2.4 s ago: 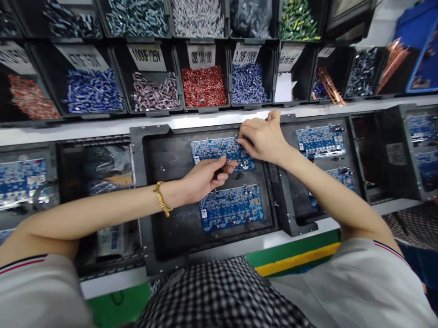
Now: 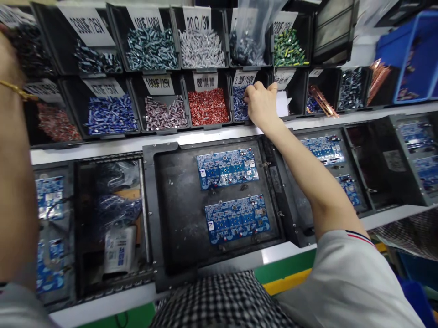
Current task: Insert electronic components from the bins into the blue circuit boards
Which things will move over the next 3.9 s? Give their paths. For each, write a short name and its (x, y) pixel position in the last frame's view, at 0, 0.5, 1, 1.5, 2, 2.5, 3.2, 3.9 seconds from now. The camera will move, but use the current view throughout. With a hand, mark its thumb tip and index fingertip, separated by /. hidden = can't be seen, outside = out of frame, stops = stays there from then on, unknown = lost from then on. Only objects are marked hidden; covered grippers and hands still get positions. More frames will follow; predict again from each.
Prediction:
handful of small black capacitors: hidden (220, 170) (241, 157) (230, 179) (235, 177) (234, 174) (248, 219) (251, 207)
right hand: (244, 92)/(242, 98) (227, 164)/(217, 165) (249, 156)/(250, 159) (251, 148)/(247, 153) (249, 146)/(246, 152) (248, 151)/(247, 156) (264, 195)/(260, 198) (264, 193)/(259, 200)

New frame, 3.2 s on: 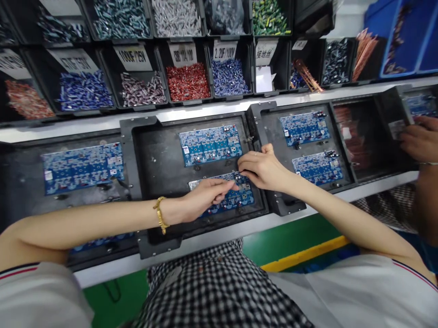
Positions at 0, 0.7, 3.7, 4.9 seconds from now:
handful of small black capacitors: (227, 190) (230, 179) hidden hidden
left hand: (237, 183)/(239, 192) (235, 177)/(236, 181) unknown
right hand: (245, 169)/(243, 173) (245, 167)/(241, 175) (230, 121)/(232, 127) (237, 127)/(236, 130)

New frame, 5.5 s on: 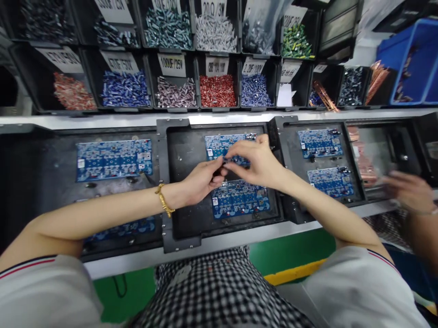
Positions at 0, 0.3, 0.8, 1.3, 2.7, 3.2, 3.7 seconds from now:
handful of dark capacitors: (220, 168) (204, 184) (201, 183) (231, 197) hidden hidden hidden
left hand: (223, 159)/(228, 166) (209, 174)/(214, 178) (206, 174)/(213, 180) (237, 190)/(245, 195) unknown
right hand: (231, 157)/(230, 157) (214, 156)/(214, 158) (210, 157)/(212, 156) (264, 186)/(261, 184) (225, 204)/(227, 204) (218, 205)/(222, 208) (215, 206)/(219, 206)

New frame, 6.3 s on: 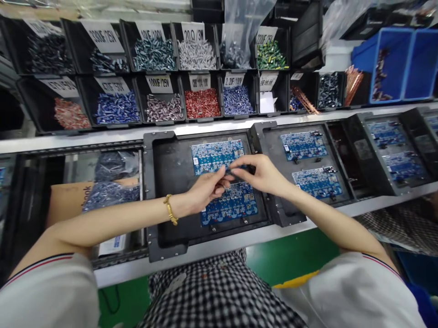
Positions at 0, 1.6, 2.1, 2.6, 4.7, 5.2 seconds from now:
handful of blue capacitors: hidden hidden hidden hidden (121, 103) (152, 138)
right hand: (235, 170)/(231, 170) (252, 184)/(253, 187) (254, 186)/(255, 188) (253, 186)/(255, 190) (210, 189)/(210, 192) (208, 188)/(210, 191)

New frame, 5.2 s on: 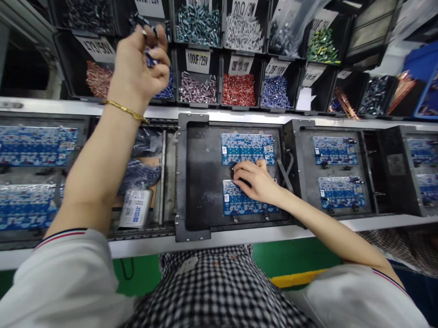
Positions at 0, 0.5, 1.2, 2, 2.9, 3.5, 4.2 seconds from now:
handful of blue capacitors: (187, 119) (224, 169) (223, 178) (231, 174) (238, 177) (239, 182) (238, 225)
right hand: (236, 179)/(236, 182) (235, 174)/(240, 176) (240, 155)/(236, 159) (240, 164)/(238, 165) (248, 165)/(250, 165) (270, 156)/(264, 159) (249, 201)/(249, 202)

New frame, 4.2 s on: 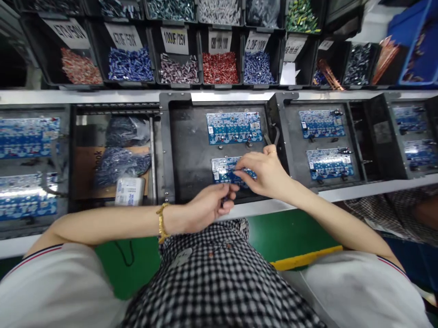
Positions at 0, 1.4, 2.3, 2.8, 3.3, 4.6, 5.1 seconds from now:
left hand: (231, 185)/(239, 190) (234, 185)/(239, 190) (175, 70)/(177, 70) unknown
right hand: (235, 173)/(236, 175) (248, 178)/(243, 182) (258, 170)/(259, 173) (258, 176)/(262, 179) (256, 177)/(262, 181) (258, 157)/(258, 160) (265, 156)/(262, 160)

